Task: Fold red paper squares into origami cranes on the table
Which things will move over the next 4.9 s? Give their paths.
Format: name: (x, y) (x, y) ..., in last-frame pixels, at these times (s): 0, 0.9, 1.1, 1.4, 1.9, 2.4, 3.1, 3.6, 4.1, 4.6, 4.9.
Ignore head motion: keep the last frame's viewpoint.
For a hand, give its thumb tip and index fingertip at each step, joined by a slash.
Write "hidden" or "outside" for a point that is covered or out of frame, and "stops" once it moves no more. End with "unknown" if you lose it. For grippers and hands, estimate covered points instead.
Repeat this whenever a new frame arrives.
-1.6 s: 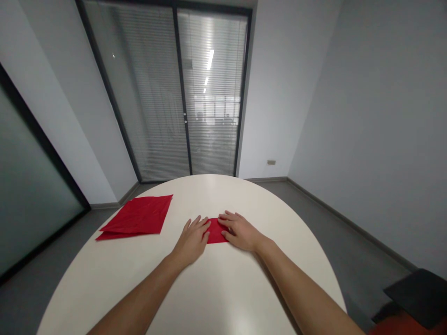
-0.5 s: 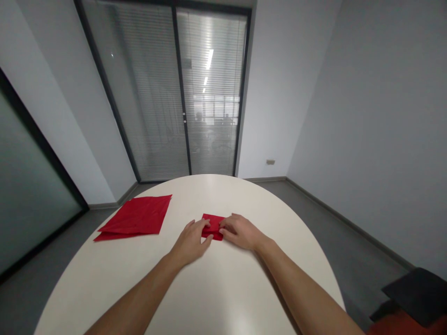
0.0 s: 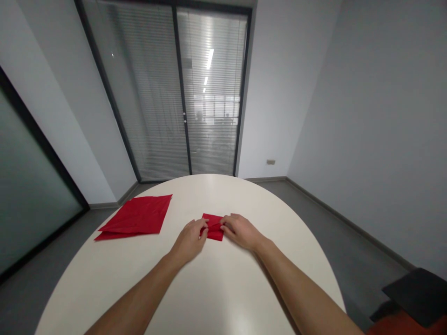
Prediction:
left hand: (206, 229)/(211, 229) (206, 231)/(213, 227) (207, 230)/(214, 228) (207, 231)/(214, 226) (203, 238)/(212, 234) (208, 239)/(218, 239) (208, 237)/(216, 229) (209, 233)/(216, 229) (209, 237)/(216, 229) (209, 229)/(213, 230) (208, 229)/(212, 231)
right hand: (223, 227)/(220, 228) (227, 223)/(222, 214) (224, 224)/(218, 220) (215, 233)/(210, 224) (220, 228)/(218, 218) (220, 229)/(223, 214) (229, 228)/(215, 223) (223, 231)/(215, 228) (220, 230)/(219, 231) stops

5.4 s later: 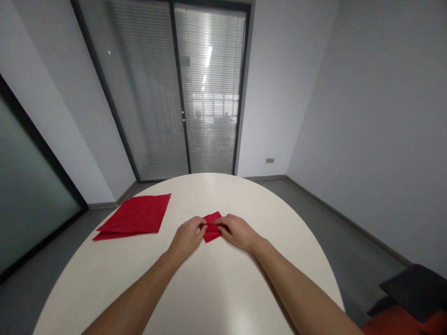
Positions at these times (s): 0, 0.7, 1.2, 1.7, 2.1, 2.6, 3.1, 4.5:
left hand: (204, 226)/(208, 227) (207, 230)/(214, 225) (206, 235)/(210, 220) (205, 231)/(210, 220) (208, 233)/(210, 220) (204, 228)/(205, 217) (207, 231)/(210, 220) (212, 242)/(209, 218)
right hand: (221, 229)/(213, 226) (219, 231)/(212, 229) (209, 245)/(209, 220) (203, 248)/(209, 221) (209, 233)/(217, 216) (209, 236)/(213, 219) (212, 238)/(212, 222) (216, 231)/(212, 217)

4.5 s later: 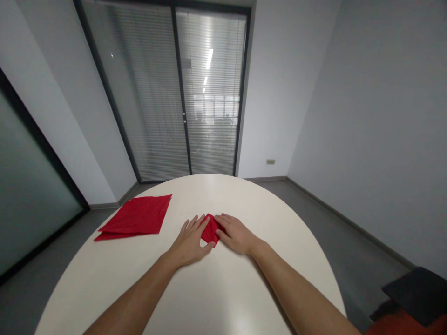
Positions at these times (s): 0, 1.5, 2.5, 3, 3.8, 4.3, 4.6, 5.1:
partly folded red origami paper: (210, 230) (212, 234) (213, 234) (212, 237) (212, 237) (211, 240) (213, 243) (213, 246)
left hand: (213, 242)/(210, 218) (206, 239)/(212, 218) (202, 222)/(202, 222) (202, 222)/(199, 222) (204, 221)/(204, 223) stops
right hand: (217, 232)/(213, 218) (224, 232)/(218, 232) (221, 223)/(223, 224) (218, 221)/(221, 225) (220, 220)/(217, 224) (218, 225)/(213, 226) (215, 228)/(211, 226) (217, 232)/(210, 227)

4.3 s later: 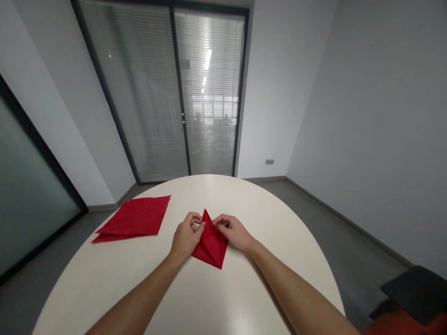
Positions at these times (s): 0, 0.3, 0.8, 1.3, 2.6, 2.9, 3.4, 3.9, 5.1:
partly folded red origami paper: (211, 241) (212, 244) (212, 247) (210, 248) (208, 229) (207, 229) (205, 228) (207, 226) (212, 224)
left hand: (204, 222)/(202, 219) (206, 221)/(205, 221) (204, 222)/(204, 222) (202, 221)/(201, 225) (200, 230)/(203, 218) (202, 231)/(202, 218) (200, 229)/(203, 218) (209, 236)/(210, 222) (202, 220)/(203, 217)
right hand: (217, 226)/(212, 226) (215, 229)/(210, 227) (216, 233)/(210, 228) (206, 237)/(204, 234) (200, 260)/(210, 230) (199, 255)/(209, 227) (206, 246)/(208, 224) (212, 237)/(205, 227) (217, 219)/(218, 224)

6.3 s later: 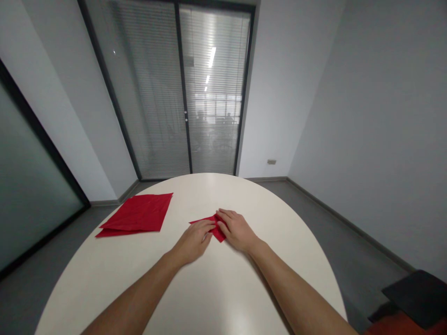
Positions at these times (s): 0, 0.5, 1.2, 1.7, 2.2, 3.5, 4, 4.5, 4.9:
partly folded red origami paper: (216, 228) (214, 224) (212, 219) (211, 219) (212, 220) (212, 222) (212, 222) (214, 222) (215, 224)
left hand: (211, 233)/(219, 228) (208, 232)/(214, 224) (208, 231)/(211, 230) (205, 228)/(208, 228) (204, 228)/(207, 225) (208, 234)/(210, 223) (208, 238)/(211, 224) (208, 241)/(216, 226) (210, 241)/(218, 225)
right hand: (221, 222)/(217, 213) (213, 238)/(216, 215) (213, 229)/(217, 231) (216, 231)/(216, 230) (223, 224)/(220, 223) (222, 227)/(218, 222) (229, 227)/(216, 222) (224, 225)/(218, 223) (223, 226)/(220, 216)

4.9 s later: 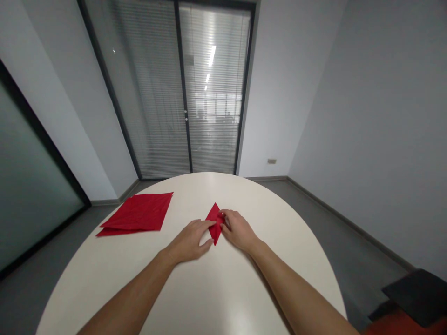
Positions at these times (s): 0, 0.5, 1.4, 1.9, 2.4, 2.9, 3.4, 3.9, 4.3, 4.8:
left hand: (210, 240)/(218, 224) (211, 241)/(221, 232) (209, 239)/(220, 233) (209, 240)/(220, 236) (212, 236)/(219, 232) (211, 229)/(213, 219) (210, 228)/(213, 220) (204, 230)/(212, 221) (205, 222)/(207, 224) (203, 221)/(202, 223)
right hand: (223, 225)/(219, 215) (222, 226)/(218, 223) (217, 245)/(217, 220) (225, 220)/(221, 221) (223, 222)/(219, 219) (217, 227)/(220, 226) (224, 227)/(218, 226) (225, 220)/(223, 219) (221, 223)/(221, 221) (221, 222)/(223, 222)

